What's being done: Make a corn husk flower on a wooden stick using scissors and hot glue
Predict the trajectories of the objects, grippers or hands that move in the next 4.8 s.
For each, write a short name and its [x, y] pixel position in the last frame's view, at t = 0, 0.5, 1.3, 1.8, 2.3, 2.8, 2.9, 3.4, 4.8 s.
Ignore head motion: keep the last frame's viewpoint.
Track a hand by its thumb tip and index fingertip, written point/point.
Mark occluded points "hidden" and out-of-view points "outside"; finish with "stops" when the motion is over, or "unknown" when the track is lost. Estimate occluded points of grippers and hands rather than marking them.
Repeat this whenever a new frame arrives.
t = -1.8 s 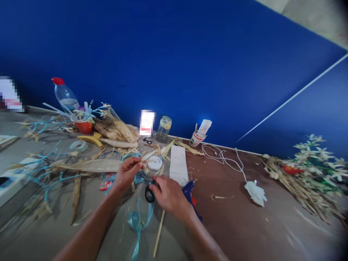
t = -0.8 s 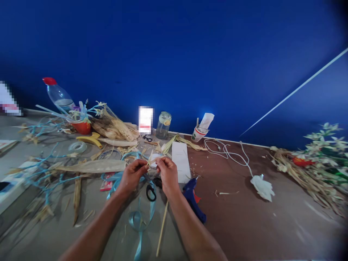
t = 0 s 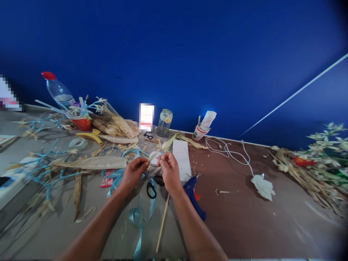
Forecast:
small corn husk flower: [150, 159] [151, 164] [149, 167] [151, 165] [152, 163] [152, 164] [152, 164] [147, 160] [151, 167]
pointed corn husk petal: [160, 152] [159, 166] [157, 174] [160, 167] [160, 164] [161, 161] [161, 160] [161, 156] [159, 170]
left hand: [151, 163]/[149, 165] [150, 164]/[150, 166] [150, 168]/[152, 172] [152, 166]/[153, 166] [151, 166]/[154, 166] [154, 167]/[153, 169] [153, 167]/[152, 169] [147, 162]/[146, 165] [153, 169]/[151, 173]
right hand: [161, 160]/[163, 161] [156, 163]/[151, 163] [152, 166]/[146, 169] [155, 162]/[152, 167] [153, 160]/[154, 166] [153, 161]/[154, 166] [153, 161]/[154, 167] [165, 155]/[160, 158] [156, 166]/[151, 166]

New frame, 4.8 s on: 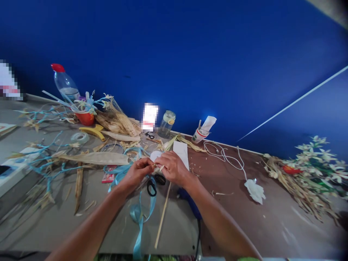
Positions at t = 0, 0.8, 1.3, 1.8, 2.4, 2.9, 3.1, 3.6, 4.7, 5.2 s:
small corn husk flower: [154, 165] [153, 161] [153, 160] [153, 158] [154, 162] [152, 159] [151, 160] [154, 159] [148, 152] [147, 150]
pointed corn husk petal: [162, 168] hidden hidden hidden hidden hidden hidden hidden [188, 181] [159, 188]
left hand: [156, 166]/[153, 170] [151, 162]/[153, 163] [151, 163]/[153, 163] [153, 162]/[154, 160] [155, 165]/[156, 165] [152, 162]/[152, 161] [151, 162]/[152, 163] [154, 163]/[154, 162] [148, 156]/[146, 156] [147, 155]/[146, 156]
right hand: [159, 164]/[154, 164] [156, 160]/[155, 165] [155, 159]/[156, 164] [156, 158]/[155, 163] [158, 161]/[157, 166] [154, 159]/[153, 164] [153, 159]/[153, 165] [155, 158]/[156, 162] [187, 183]/[184, 181] [159, 188]/[159, 180]

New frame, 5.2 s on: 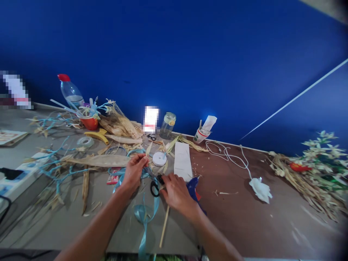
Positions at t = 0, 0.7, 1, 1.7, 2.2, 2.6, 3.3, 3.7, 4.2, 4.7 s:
blue hot glue gun: [193, 189] [192, 193] [201, 183] [158, 168] [159, 167] [155, 170] [153, 173] stops
right hand: [162, 188]/[162, 180] [194, 202]/[195, 193] [201, 191]/[194, 185] [158, 181]/[159, 175] [157, 179]/[160, 178] [154, 183]/[157, 179] [154, 184]/[156, 177] [154, 184]/[157, 178] [155, 183]/[158, 177] [156, 183]/[158, 180]

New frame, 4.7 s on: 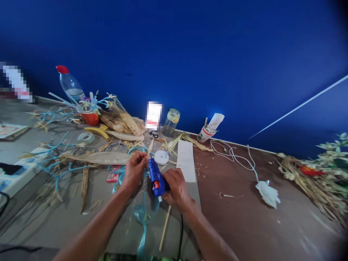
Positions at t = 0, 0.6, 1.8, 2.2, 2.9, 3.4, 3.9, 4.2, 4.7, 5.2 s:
blue hot glue gun: [156, 178] [156, 178] [158, 177] [163, 173] [188, 172] [201, 190] [201, 197] [204, 191] stops
small corn husk flower: [150, 150] [149, 150] [150, 149] [150, 150] [149, 150] [150, 150] [152, 153] [157, 156] [156, 158] [154, 158]
left hand: [150, 156]/[148, 158] [150, 156]/[148, 158] [151, 156]/[149, 158] [151, 156]/[149, 158] [149, 154]/[148, 157] [149, 155]/[149, 157] [151, 158]/[151, 159] [155, 161]/[155, 162] [155, 162]/[155, 163] [150, 161]/[153, 163]
right hand: [158, 184]/[160, 181] [156, 184]/[159, 181] [157, 185]/[161, 180] [159, 183]/[163, 179] [185, 181]/[188, 172] [203, 200]/[204, 191] [209, 200]/[209, 192] [179, 166]/[172, 160] [159, 158]/[156, 157] [158, 156]/[157, 161]

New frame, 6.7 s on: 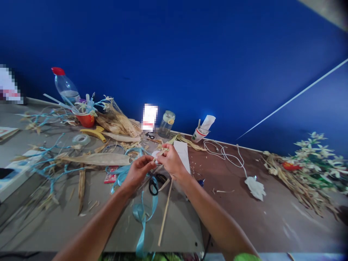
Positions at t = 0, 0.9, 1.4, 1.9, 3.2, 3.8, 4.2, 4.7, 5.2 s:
small corn husk flower: [156, 159] [157, 162] [157, 164] [157, 163] [159, 163] [156, 156] [156, 155] [146, 148] [146, 147]
left hand: [156, 162]/[156, 162] [160, 166]/[157, 170] [156, 166]/[157, 170] [157, 165]/[155, 169] [159, 164]/[159, 167] [159, 164]/[158, 166] [158, 162]/[156, 166] [148, 155]/[148, 156] [147, 155]/[148, 157]
right hand: [157, 157]/[162, 146] [158, 162]/[160, 152] [158, 162]/[161, 152] [157, 155]/[161, 159] [158, 153]/[163, 158] [158, 149]/[159, 157] [159, 153]/[158, 157] [163, 165]/[160, 166] [180, 164]/[180, 171]

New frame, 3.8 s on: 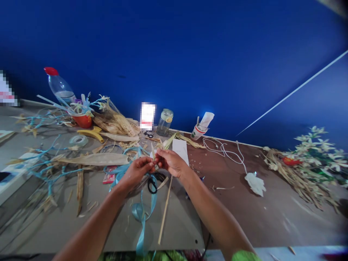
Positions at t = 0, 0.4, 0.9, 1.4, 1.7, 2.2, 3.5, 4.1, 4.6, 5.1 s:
small corn husk flower: [153, 155] [153, 155] [143, 148] [144, 147] [144, 147] [145, 148] [152, 153] [151, 152] stops
pointed corn husk petal: [163, 183] [163, 183] [163, 183] [163, 183] [163, 183] [163, 184] [159, 151] [158, 150] [156, 149] [154, 148]
left hand: [157, 163]/[156, 165] [155, 161]/[154, 165] [145, 155]/[146, 156] [145, 154]/[145, 157] [146, 155]/[145, 157] [146, 156]/[146, 160] [153, 163]/[155, 162] [153, 162]/[154, 161] [150, 160]/[150, 158] [148, 158]/[148, 156]
right hand: [156, 148]/[157, 156] [156, 152]/[156, 156] [161, 165]/[158, 165] [179, 162]/[179, 170] [175, 175]/[168, 174] [168, 180]/[166, 183] [159, 150]/[159, 156] [157, 151]/[157, 157] [168, 158]/[165, 158] [197, 188]/[198, 186]

